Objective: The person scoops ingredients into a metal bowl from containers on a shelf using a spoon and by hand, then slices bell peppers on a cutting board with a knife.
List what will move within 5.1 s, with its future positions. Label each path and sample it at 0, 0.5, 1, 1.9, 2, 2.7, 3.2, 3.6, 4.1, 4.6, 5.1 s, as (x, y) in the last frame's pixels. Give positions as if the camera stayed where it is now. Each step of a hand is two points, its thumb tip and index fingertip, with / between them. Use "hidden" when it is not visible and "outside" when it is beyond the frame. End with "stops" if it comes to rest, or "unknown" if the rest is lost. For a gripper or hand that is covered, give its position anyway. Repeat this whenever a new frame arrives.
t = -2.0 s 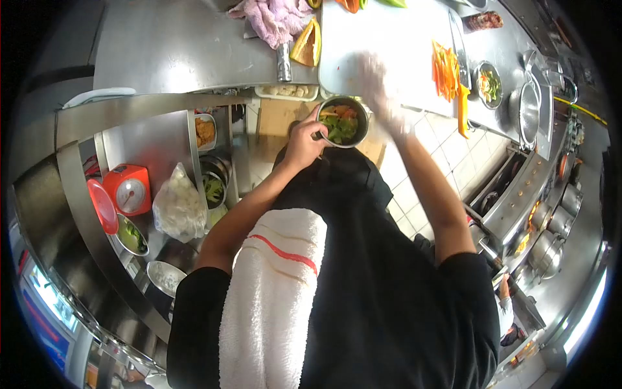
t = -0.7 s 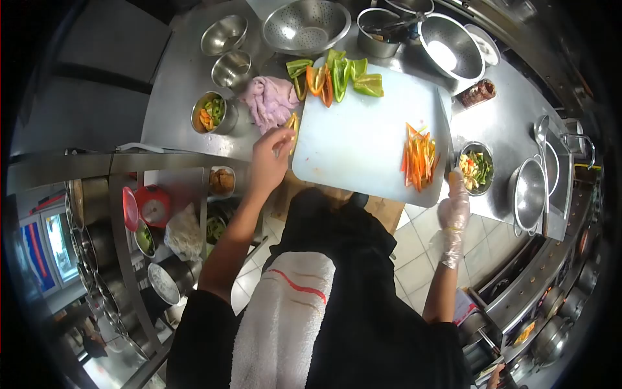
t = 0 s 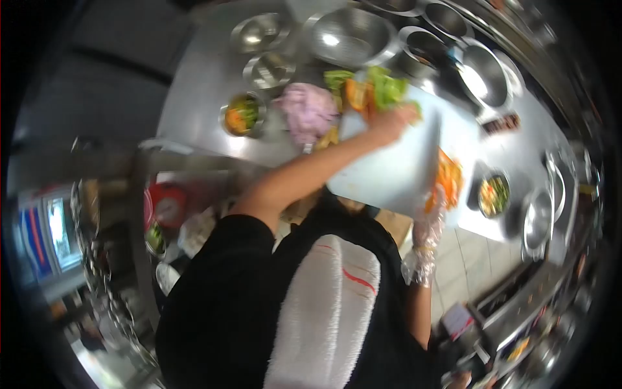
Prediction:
knife with orange handle: (432, 170) (410, 197) (405, 183) stops
large steel mixing bowl: hidden hidden hidden hidden hidden hidden (223, 298) (221, 313) (211, 332) (183, 340) (168, 343)
large metal serving spoon: hidden hidden hidden hidden hidden hidden hidden hidden hidden (98, 309) (117, 296)
green bell pepper piece: (411, 112) (395, 130) hidden hidden hidden hidden hidden hidden hidden hidden hidden
left hand: (400, 120)/(416, 115) (318, 242)/(311, 238) (320, 270)/(312, 259) (240, 295)/(236, 285) (243, 294)/(236, 285) (240, 293)/(237, 284) (206, 312)/(214, 285) (217, 326)/(215, 307) (204, 342)/(201, 318) (188, 354)/(179, 331) (184, 367)/(172, 344)
right hand: (422, 193)/(438, 184) (391, 164)/(389, 154) unknown

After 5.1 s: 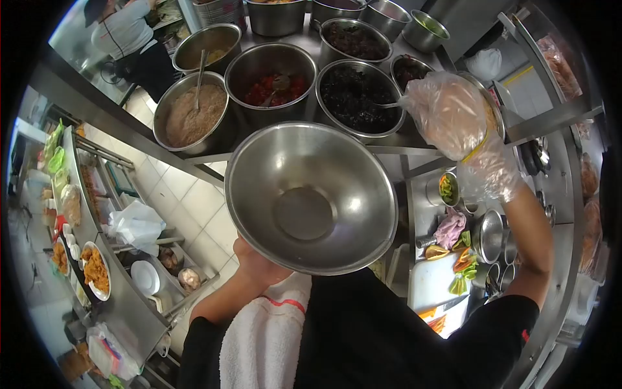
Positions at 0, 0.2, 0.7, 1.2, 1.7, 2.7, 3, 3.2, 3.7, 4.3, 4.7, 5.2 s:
large steel mixing bowl: (311, 198) (315, 201) (317, 203) (315, 202) (314, 203) (313, 203) (312, 204) (305, 207) (285, 188) (279, 169) (277, 171) (279, 156)
large metal serving spoon: (385, 105) (393, 99) (378, 96) (378, 119) (366, 143) (378, 120) (376, 111) (349, 143) (379, 98) (413, 95) stops
portion of black fungus: hidden hidden (328, 184) (317, 187) (316, 188) (317, 185) (316, 184) (308, 186) (292, 163) (276, 148) (274, 153) (280, 138)
left hand: (263, 237)/(285, 196) (269, 227)/(290, 197) (270, 217)/(295, 194) (269, 208)/(297, 190) (264, 209)/(292, 195) (252, 209)/(280, 200) (248, 212)/(277, 201) (245, 215)/(275, 202) (245, 196)/(277, 178) (210, 203)/(243, 174) (209, 202)/(243, 171) (201, 193)/(239, 154)
right hand: (411, 98)/(418, 96) (417, 97)/(422, 95) (443, 104)/(441, 99) (407, 110)/(407, 107) (428, 118)/(431, 113) (403, 112)/(410, 120) (422, 122)/(416, 114) (411, 162)/(404, 149) (418, 99)/(407, 87) (307, 14)/(310, 20) (321, 16)/(322, 12) outside

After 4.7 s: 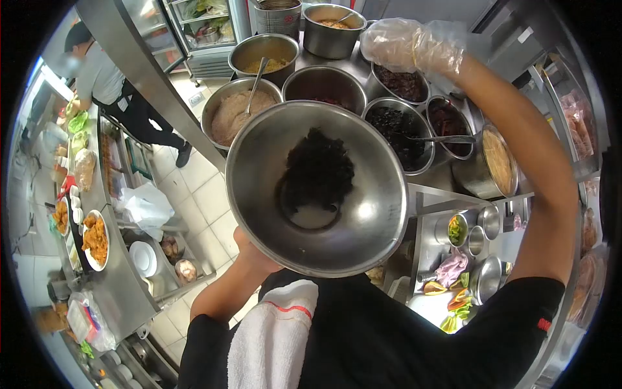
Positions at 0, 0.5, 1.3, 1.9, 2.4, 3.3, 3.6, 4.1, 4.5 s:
large steel mixing bowl: (317, 189) (324, 176) (363, 103) (366, 105) (301, 122) (370, 107) (356, 127) (310, 158) (359, 255)
small metal spoon: hidden (411, 51) (424, 91) (433, 67) (439, 84) hidden hidden (434, 78) (430, 90)
portion of black fungus: (318, 172) (328, 160) (352, 98) (365, 97) (311, 108) (372, 98) (364, 111) (330, 135) (377, 234)
left hand: (249, 204)/(284, 182) (245, 195)/(287, 166) (292, 102)/(333, 80) (281, 120)/(336, 87) (228, 148)/(271, 116) (280, 118)/(345, 87) (293, 131)/(326, 112) (263, 150)/(297, 122) (309, 211)/(343, 196)
right hand: (375, 50)/(377, 47) (444, 45)/(447, 43) (440, 87)/(437, 94) (481, 103)/(473, 90) (455, 85)/(457, 84) (481, 97)/(477, 87) (494, 117)/(490, 103) (448, 85)/(446, 82) (497, 96)/(499, 97)

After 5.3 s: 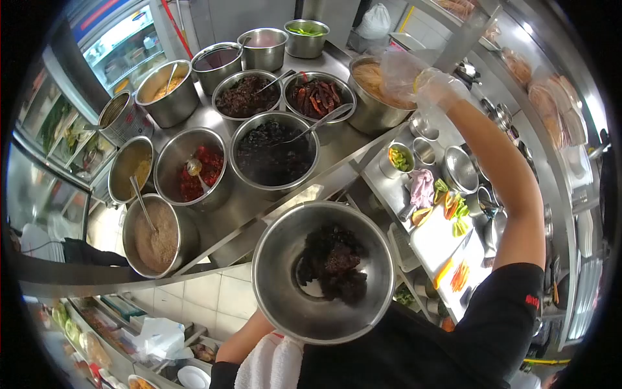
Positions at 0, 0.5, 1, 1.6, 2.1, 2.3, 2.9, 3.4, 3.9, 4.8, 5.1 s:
large steel mixing bowl: (324, 272) (342, 252) (355, 230) (372, 203) (371, 227) (363, 235) (367, 224) (397, 238) (502, 247) (500, 234) (500, 234)
portion of black fungus: (328, 256) (341, 243) (353, 228) (367, 200) hidden hidden hidden hidden hidden hidden hidden
handful of pale yellow shreds: hidden (393, 65) (393, 75) (455, 98) (368, 234) (358, 242) (362, 232) (396, 243) (498, 250) (499, 236) (499, 236)
left hand: (270, 258)/(296, 238) (278, 247)/(310, 235) (297, 244)/(328, 230) (322, 213)/(350, 195) (326, 208)/(351, 201) (315, 223)/(344, 209) (314, 224)/(343, 202) (382, 217)/(402, 214) (477, 261)/(469, 244) (451, 256)/(452, 243) (411, 281)/(420, 270)
right hand: (386, 80)/(387, 73) (408, 63)/(419, 60) (406, 64)/(414, 60) (436, 130)/(439, 118) (450, 126)/(430, 107) (396, 79)/(405, 68) (420, 72)/(424, 62) (469, 244)/(468, 231) (513, 264)/(512, 265) (499, 265)/(493, 262) (465, 274)/(463, 266)

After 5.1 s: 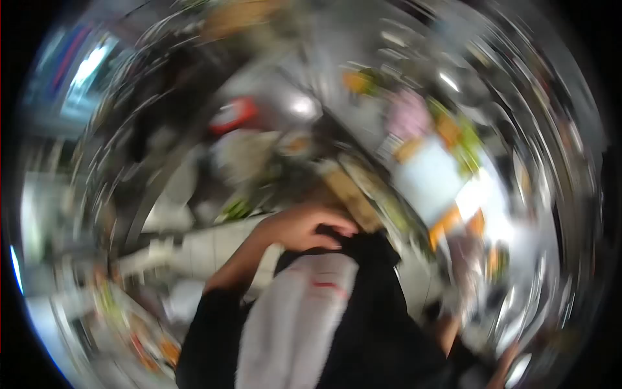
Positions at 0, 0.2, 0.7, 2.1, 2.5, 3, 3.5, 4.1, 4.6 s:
knife with orange handle: (457, 212) (457, 212) (474, 213) (461, 229) (450, 229) (464, 247) (451, 249) (451, 233) (444, 242)
green bell pepper piece: (464, 169) (464, 169) (464, 169) (452, 224) (450, 225) (455, 228) (455, 215) (457, 211) (442, 208)
left hand: (335, 246)/(353, 231) (323, 244)/(344, 231) (411, 208)/(425, 205) (446, 210)/(452, 222) (443, 211)/(448, 221) (454, 214)/(459, 220) (452, 205)/(456, 209) (452, 203)/(458, 207) (433, 197)/(440, 200)
right hand: (455, 238)/(455, 226) (444, 230)/(456, 221) (460, 226)/(471, 218) (451, 255)/(453, 252) (438, 257)/(442, 252) (453, 271)/(454, 269) (442, 276)/(447, 269) (442, 256)/(447, 251) (441, 274)/(443, 267)

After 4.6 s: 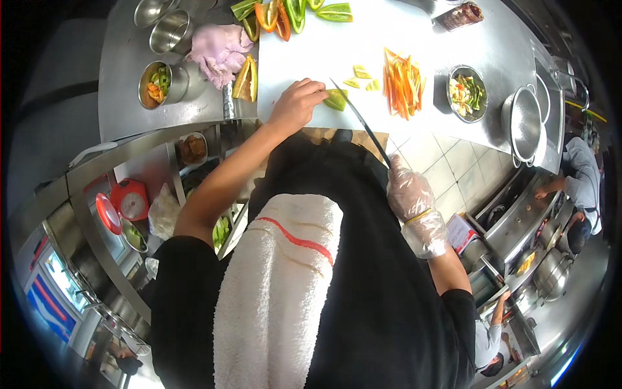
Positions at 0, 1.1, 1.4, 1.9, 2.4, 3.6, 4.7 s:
knife with orange handle: (370, 134) (347, 111) (421, 127) (431, 137) (382, 128) (267, 43) (379, 88)
green bell pepper piece: (336, 98) (339, 86) (351, 83) (375, 86) (356, 92) hidden hidden
green bell pepper piece: (334, 13) (334, 13) (334, 13) (334, 13) (334, 13) (334, 13) (372, 100)
left hand: (314, 98)/(325, 94) (310, 92)/(315, 89) (344, 95)/(341, 65) (371, 94)/(376, 83) (366, 94)/(359, 69) (154, 71)/(149, 61) (347, 96)/(364, 97)
right hand: (395, 171)/(394, 159) (365, 144)/(364, 131) (420, 153)/(414, 144) (428, 163)/(425, 151) (385, 148)/(381, 142) (269, 70)/(268, 61) (396, 126)/(396, 115)

